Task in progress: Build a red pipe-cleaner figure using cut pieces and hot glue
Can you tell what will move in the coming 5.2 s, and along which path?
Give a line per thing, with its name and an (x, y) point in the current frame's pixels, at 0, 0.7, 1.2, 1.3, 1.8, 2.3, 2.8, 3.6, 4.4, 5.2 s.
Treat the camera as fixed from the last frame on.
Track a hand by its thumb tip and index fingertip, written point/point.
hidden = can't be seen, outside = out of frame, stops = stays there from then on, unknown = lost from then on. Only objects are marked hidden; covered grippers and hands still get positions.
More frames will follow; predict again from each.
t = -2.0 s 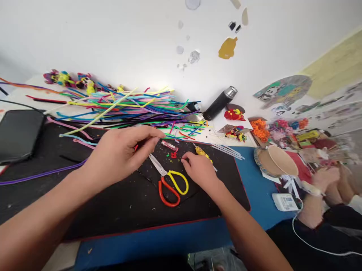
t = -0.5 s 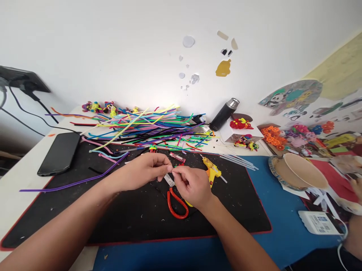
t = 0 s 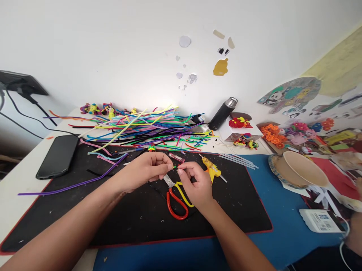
left hand: (176, 168)/(171, 172) (175, 172)/(170, 176) (177, 171)/(173, 175) (179, 170)/(174, 175) (178, 168)/(175, 173) (174, 165)/(172, 169) (177, 164)/(175, 168) (180, 162)/(174, 170) (181, 169)/(178, 176) (182, 175)/(176, 178)
right hand: (180, 170)/(178, 170) (176, 173)/(175, 172) (178, 172)/(177, 173) (179, 171)/(178, 172) (179, 168)/(178, 171) (176, 170)/(174, 168) (175, 174)/(173, 166) (178, 172)/(175, 165) (181, 170)/(180, 174) (180, 172)/(180, 177)

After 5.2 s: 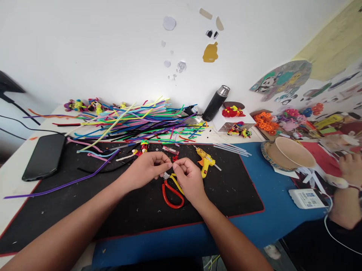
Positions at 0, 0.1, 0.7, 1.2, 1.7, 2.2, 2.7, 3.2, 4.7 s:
left hand: (174, 166)/(170, 170) (174, 166)/(170, 170) (171, 159)/(169, 164) (165, 150)/(163, 156) (168, 153)/(164, 159) (169, 154)/(165, 163) (171, 158)/(169, 166) (171, 158)/(166, 166) (168, 156)/(167, 163)
right hand: (173, 164)/(174, 169) (173, 164)/(174, 169) (175, 164)/(175, 169) (180, 166)/(179, 168) (175, 167)/(175, 168) (175, 165)/(176, 166) (176, 165)/(177, 165) (179, 163)/(179, 162) (174, 164)/(175, 166)

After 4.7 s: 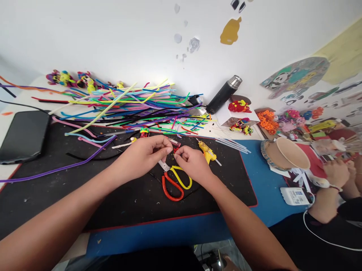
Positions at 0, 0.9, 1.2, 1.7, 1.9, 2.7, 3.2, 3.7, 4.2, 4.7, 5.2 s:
left hand: (173, 149)/(170, 156) (176, 159)/(169, 164) (175, 158)/(170, 165) (175, 157)/(169, 162) (174, 160)/(168, 163) (177, 163)/(170, 164) (176, 158)/(170, 159) (168, 143)/(160, 145) (162, 137)/(151, 137) (158, 134)/(149, 136) (160, 135)/(151, 137)
right hand: (176, 156)/(176, 158) (175, 158)/(177, 160) (174, 158)/(178, 161) (173, 159)/(176, 162) (172, 160)/(176, 163) (174, 157)/(177, 161) (175, 154)/(177, 159) (171, 165)/(173, 166) (173, 182)/(173, 172) (172, 184)/(173, 177) (162, 189)/(165, 173)

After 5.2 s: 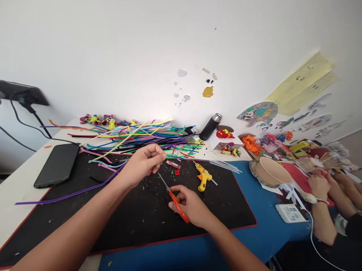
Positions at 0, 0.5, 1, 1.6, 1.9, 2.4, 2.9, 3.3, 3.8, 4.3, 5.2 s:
scissors with red and yellow handles: (172, 196) (184, 191) (181, 189) (181, 189) (181, 190) (179, 189) (181, 188) (171, 197) (170, 205) stops
tiny green craft piece: hidden hidden (171, 158) (174, 166) hidden hidden hidden hidden (176, 170) (177, 174) (179, 178)
left hand: (170, 155)/(162, 158) (172, 155)/(164, 159) (174, 159)/(166, 163) (176, 167)/(170, 170) (177, 169)/(171, 172) (174, 172)/(169, 174) (171, 163)/(165, 166) (171, 165)/(166, 166) (177, 171)/(170, 173) (180, 176)/(173, 178) (182, 179)/(176, 180)
right hand: (168, 205)/(169, 192) (190, 188)/(176, 186) (181, 185)/(171, 185) (175, 184)/(171, 186) (175, 184)/(171, 188) (170, 185)/(171, 192) (172, 187)/(174, 192) (171, 204)/(170, 196) (178, 178)/(176, 180) (180, 176)/(178, 177) (181, 179)/(181, 182)

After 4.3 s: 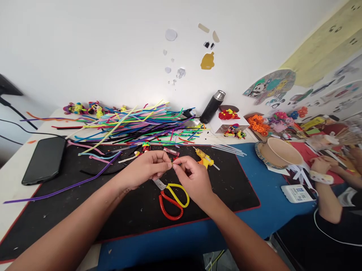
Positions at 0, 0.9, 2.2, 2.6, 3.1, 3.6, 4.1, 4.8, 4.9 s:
tiny green craft piece: (172, 163) (175, 167) (174, 165) (176, 166) (177, 168) (177, 170) (173, 174) hidden hidden
left hand: (175, 166)/(167, 169) (177, 170)/(172, 170) (177, 167)/(171, 168) (179, 168)/(172, 170) (182, 169)/(176, 173) (180, 171)/(176, 178) (170, 158)/(170, 162) (170, 159)/(169, 165) (170, 159)/(169, 165)
right hand: (175, 166)/(173, 167) (178, 169)/(178, 171) (176, 172)/(173, 168) (180, 170)/(177, 167) (179, 171)/(178, 170) (179, 172)/(179, 173) (175, 175)/(174, 175) (177, 172)/(175, 170) (177, 172)/(175, 170)

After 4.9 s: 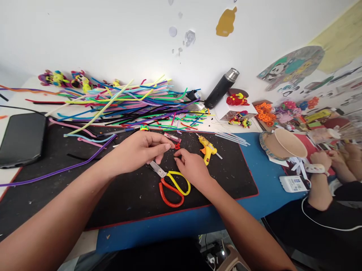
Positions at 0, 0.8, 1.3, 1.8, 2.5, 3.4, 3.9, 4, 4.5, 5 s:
tiny gold craft piece: hidden (174, 155) (174, 155) (175, 153) (175, 151) (180, 156) (181, 160) (182, 161) stops
left hand: (174, 147)/(172, 153) (176, 150)/(174, 154) (174, 149)/(174, 153) (174, 149)/(175, 154) (173, 150)/(172, 154) (177, 157)/(173, 160) (177, 160)/(173, 161) (178, 160)/(174, 162) stops

